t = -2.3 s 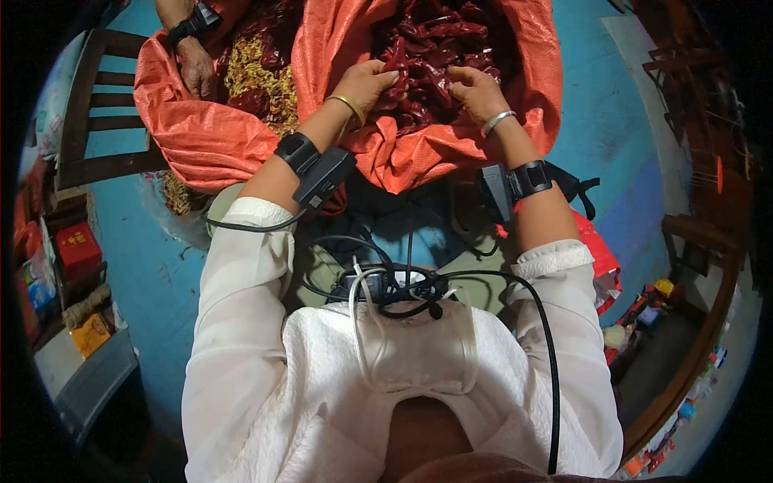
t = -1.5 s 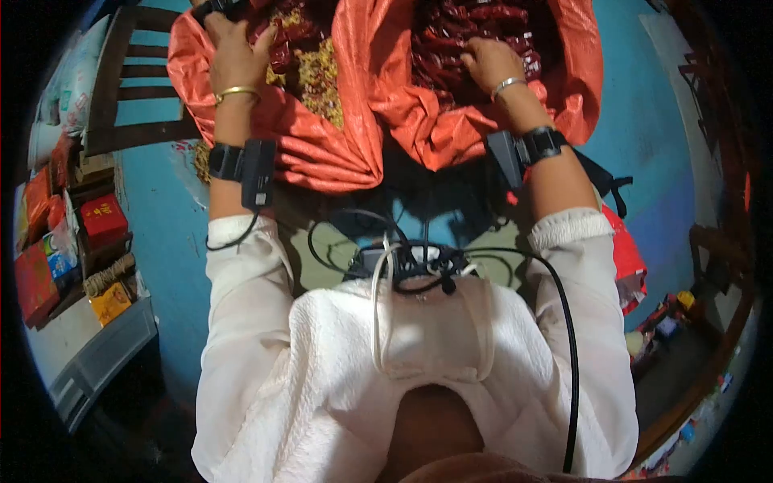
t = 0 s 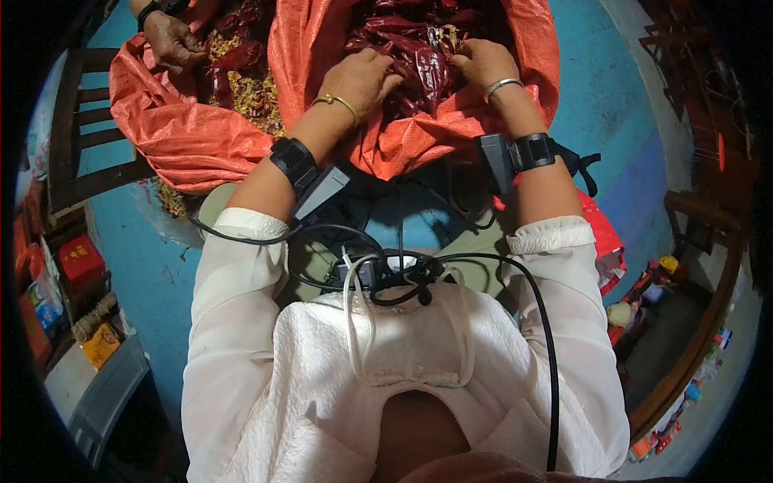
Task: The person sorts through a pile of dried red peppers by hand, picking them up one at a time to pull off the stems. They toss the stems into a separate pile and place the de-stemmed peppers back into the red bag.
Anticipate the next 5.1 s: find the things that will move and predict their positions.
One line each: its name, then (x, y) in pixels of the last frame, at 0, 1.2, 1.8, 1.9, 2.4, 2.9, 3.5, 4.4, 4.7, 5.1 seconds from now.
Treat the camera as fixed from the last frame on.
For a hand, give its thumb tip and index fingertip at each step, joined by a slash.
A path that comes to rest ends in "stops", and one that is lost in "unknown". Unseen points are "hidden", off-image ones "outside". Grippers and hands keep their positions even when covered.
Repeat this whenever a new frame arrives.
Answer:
wide dried red pepper: (428, 70) (388, 36) (221, 30) hidden hidden hidden hidden hidden hidden hidden
dried red pepper: hidden hidden hidden hidden (388, 76) (366, 34) (345, 33) hidden hidden hidden
tapered dried red pepper: hidden hidden hidden hidden hidden hidden hidden (397, 49) (393, 45) (347, 38)
left hand: (395, 81)/(388, 62) (397, 61)/(397, 67) (214, 37)/(231, 34) (221, 34)/(251, 24) (379, 57)/(378, 48) (376, 52)/(377, 54) (360, 47)/(362, 52) (236, 20)/(274, 7) (375, 42)/(365, 27) (344, 37)/(343, 43)
right hand: (455, 54)/(463, 49) (408, 48)/(403, 47) (402, 89)/(393, 62) (406, 95)/(392, 66) (418, 74)/(414, 64) (400, 30)/(397, 36) (392, 43)/(396, 38) (408, 54)/(408, 61) (404, 52)/(402, 59) (414, 49)/(418, 46)

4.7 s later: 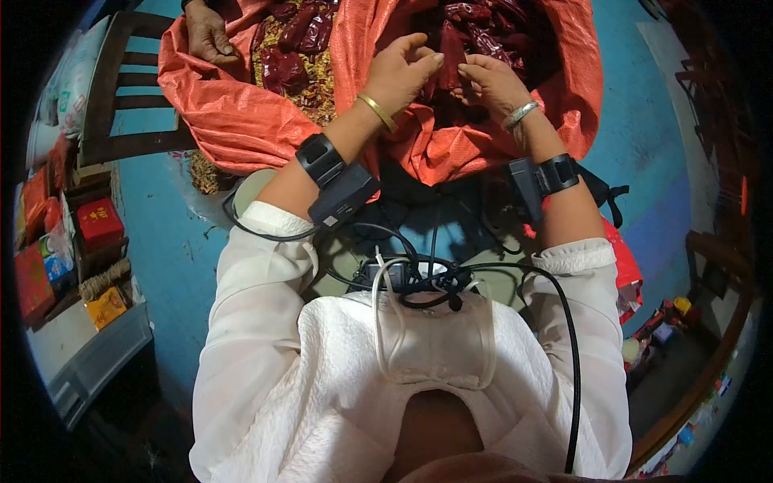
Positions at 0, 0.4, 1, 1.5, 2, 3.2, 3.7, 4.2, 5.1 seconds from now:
tapered dried red pepper: (451, 57) (407, 44) (405, 50) (408, 49) (420, 40) (392, 30) (392, 34) (423, 42) hidden
left hand: (436, 51)/(426, 36) (405, 42)/(402, 48) (397, 44)/(391, 51) (403, 48)/(401, 55) (413, 40)/(414, 45) (403, 43)/(404, 44) (403, 43)/(406, 45) (422, 40)/(427, 52) (431, 61)/(424, 48)
right hand: (460, 65)/(458, 71) (468, 62)/(472, 60) (435, 66)/(446, 62) (444, 62)/(452, 68) (473, 63)/(479, 70) (429, 58)/(430, 69) (418, 62)/(423, 63) (464, 49)/(463, 65) (445, 57)/(447, 67)

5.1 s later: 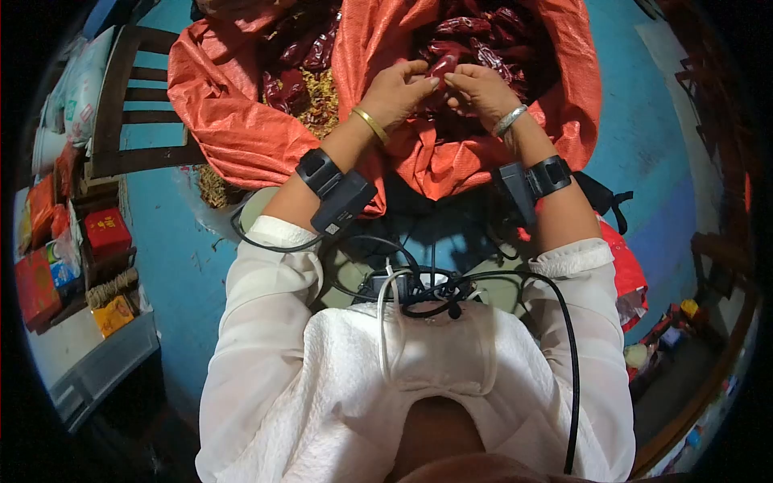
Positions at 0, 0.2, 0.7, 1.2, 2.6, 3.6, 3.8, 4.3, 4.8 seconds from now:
glossy dried red pepper: (440, 72) (431, 73) (389, 48) (415, 63) (362, 40) hidden hidden hidden hidden
pointed dried red pepper: hidden hidden hidden (459, 99) (428, 94) (433, 86) (430, 83) (415, 77) (408, 75)
left hand: (432, 78)/(425, 65) (431, 79)/(431, 79) (394, 54)/(396, 53) (418, 66)/(421, 62) (363, 43)/(384, 54) (409, 55)/(405, 41) (429, 70)/(417, 57) (411, 67)/(413, 76) (410, 67)/(410, 77)
right hand: (446, 73)/(447, 83) (451, 67)/(451, 72) (425, 71)/(433, 56) (458, 91)/(459, 83) (434, 98)/(425, 92) (438, 80)/(428, 83) (438, 73)/(430, 79) (454, 57)/(456, 43) (447, 48)/(451, 36)

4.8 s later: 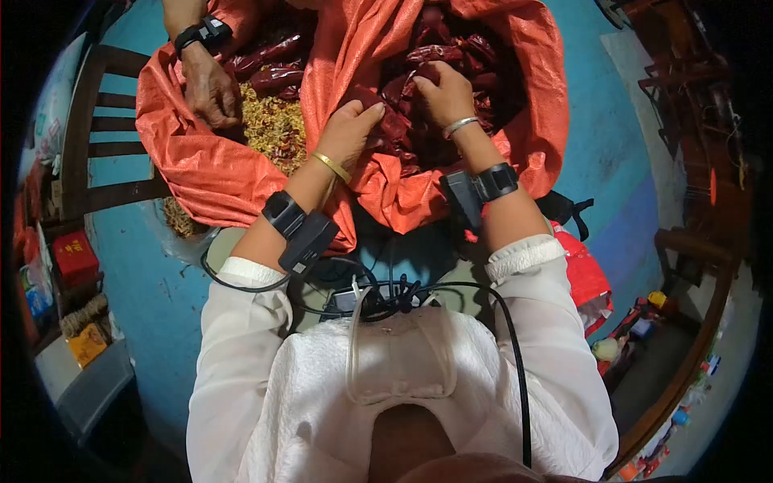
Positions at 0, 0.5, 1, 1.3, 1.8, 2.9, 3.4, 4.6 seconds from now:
pointed dried red pepper: (379, 112) (364, 96) (274, 64) hidden hidden hidden hidden hidden
long dried red pepper: (422, 80) (443, 93) (423, 96) (411, 106) (405, 106) (397, 100) (391, 103) (277, 134)
left hand: (381, 104)/(381, 114) (360, 87)/(368, 92) (247, 66)/(269, 66) (262, 65)/(288, 60) (275, 81)/(283, 22) (388, 117)/(393, 116) (385, 114)/(393, 114) (379, 102)/(379, 92)
right hand: (418, 81)/(423, 67) (438, 90)/(436, 90) (421, 88)/(419, 89) (418, 89)/(416, 93) (421, 91)/(414, 92) (474, 64)/(486, 54) (463, 83)/(467, 70) (424, 108)/(417, 95)

